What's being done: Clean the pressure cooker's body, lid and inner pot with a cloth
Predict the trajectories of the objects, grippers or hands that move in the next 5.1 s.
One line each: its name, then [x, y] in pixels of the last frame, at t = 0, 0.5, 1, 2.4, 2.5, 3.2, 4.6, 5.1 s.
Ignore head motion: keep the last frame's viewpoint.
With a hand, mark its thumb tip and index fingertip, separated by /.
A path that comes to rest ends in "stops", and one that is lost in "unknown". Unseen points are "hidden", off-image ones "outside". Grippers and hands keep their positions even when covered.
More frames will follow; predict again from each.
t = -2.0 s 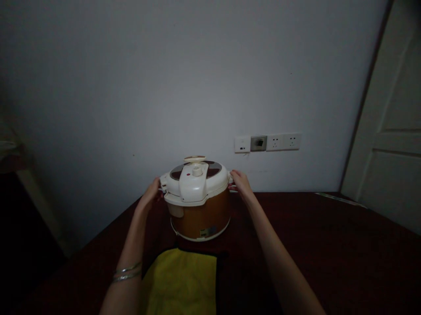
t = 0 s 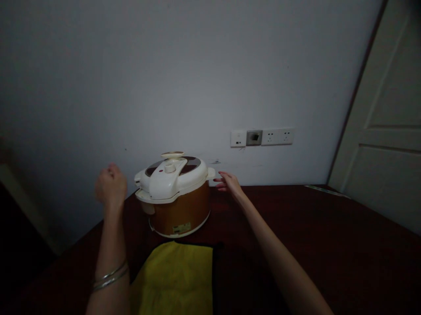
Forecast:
right hand: [222, 174]/[219, 172] [255, 206]/[255, 197] [271, 216]/[270, 209] [271, 216]/[270, 209] unknown

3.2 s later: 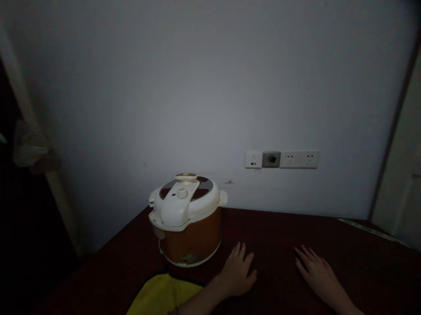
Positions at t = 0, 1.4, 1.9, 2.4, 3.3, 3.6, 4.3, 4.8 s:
brown and white pressure cooker: [187, 230] [188, 233] [189, 233] [188, 237] [196, 239] [194, 238] [195, 239] [191, 238]
white hinged cooker lid: [185, 196] [185, 199] [187, 198] [193, 198] [203, 205] stops
right hand: [296, 262]/[295, 250] [221, 193]/[220, 201] [223, 193]/[222, 198] [232, 197]/[232, 203] [244, 200]/[246, 205] [241, 202]/[243, 207] [242, 201]/[243, 208] [251, 193]/[259, 199]

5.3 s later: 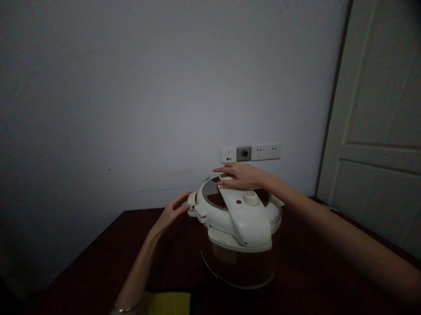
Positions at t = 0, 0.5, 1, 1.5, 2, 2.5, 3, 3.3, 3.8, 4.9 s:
left hand: [190, 203]/[192, 193] [191, 205]/[192, 193] [191, 204]/[192, 193] [190, 204]/[192, 193] [190, 204]/[192, 193] [190, 204]/[192, 194] [191, 205]/[192, 193] [191, 205]/[193, 193] [190, 205]/[192, 192] [260, 183]/[247, 180]
right hand: [221, 184]/[214, 171] [220, 183]/[221, 179] [219, 181]/[222, 178] [219, 180]/[223, 177] [219, 179]/[224, 177] [219, 178]/[224, 175] [218, 177]/[225, 175] [219, 177]/[225, 175] [241, 155]/[238, 165] [293, 241]/[290, 236]

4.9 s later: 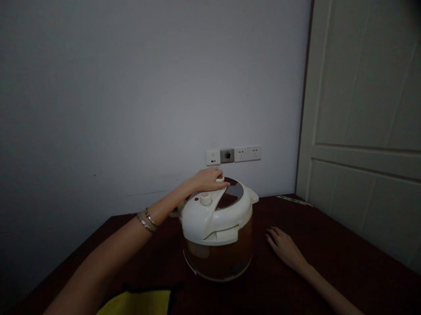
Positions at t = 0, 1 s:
white hinged cooker lid: [216, 200] [204, 182]
left hand: [229, 184]/[220, 181] [203, 158]/[200, 161]

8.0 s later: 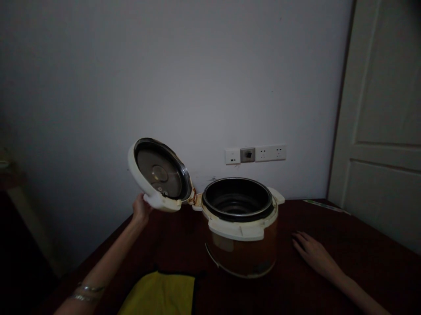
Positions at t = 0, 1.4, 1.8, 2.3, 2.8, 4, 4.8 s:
left hand: [147, 196]/[151, 196] [209, 196]/[205, 198] [207, 196]/[205, 198] [207, 196]/[205, 197] [207, 195]/[206, 196] [206, 193]/[207, 191] [205, 189]/[205, 184]
right hand: [294, 241]/[291, 236] [265, 188]/[267, 191] [265, 192]/[265, 195] [266, 193]/[266, 197] [268, 193]/[267, 197] [265, 190]/[266, 193] [267, 185]/[266, 187]

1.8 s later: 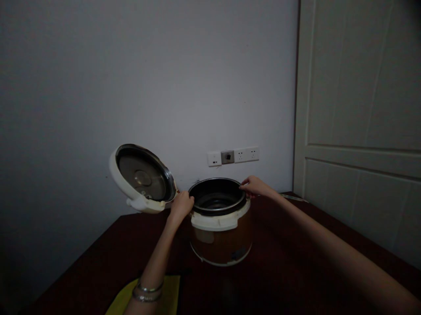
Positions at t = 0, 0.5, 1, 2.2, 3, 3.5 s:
copper-colored inner pot with black lining: [217, 198] [217, 198] [217, 197] [216, 197] [215, 194] [215, 190]
left hand: [190, 197]/[189, 199] [190, 196]/[189, 198] [189, 196]/[189, 197] [189, 194]/[190, 192] [188, 190]/[188, 186] [186, 182]/[187, 179]
right hand: [240, 189]/[240, 192] [241, 190]/[241, 193] [242, 190]/[241, 193] [240, 188]/[240, 190] [241, 182]/[240, 185] [241, 175]/[241, 177]

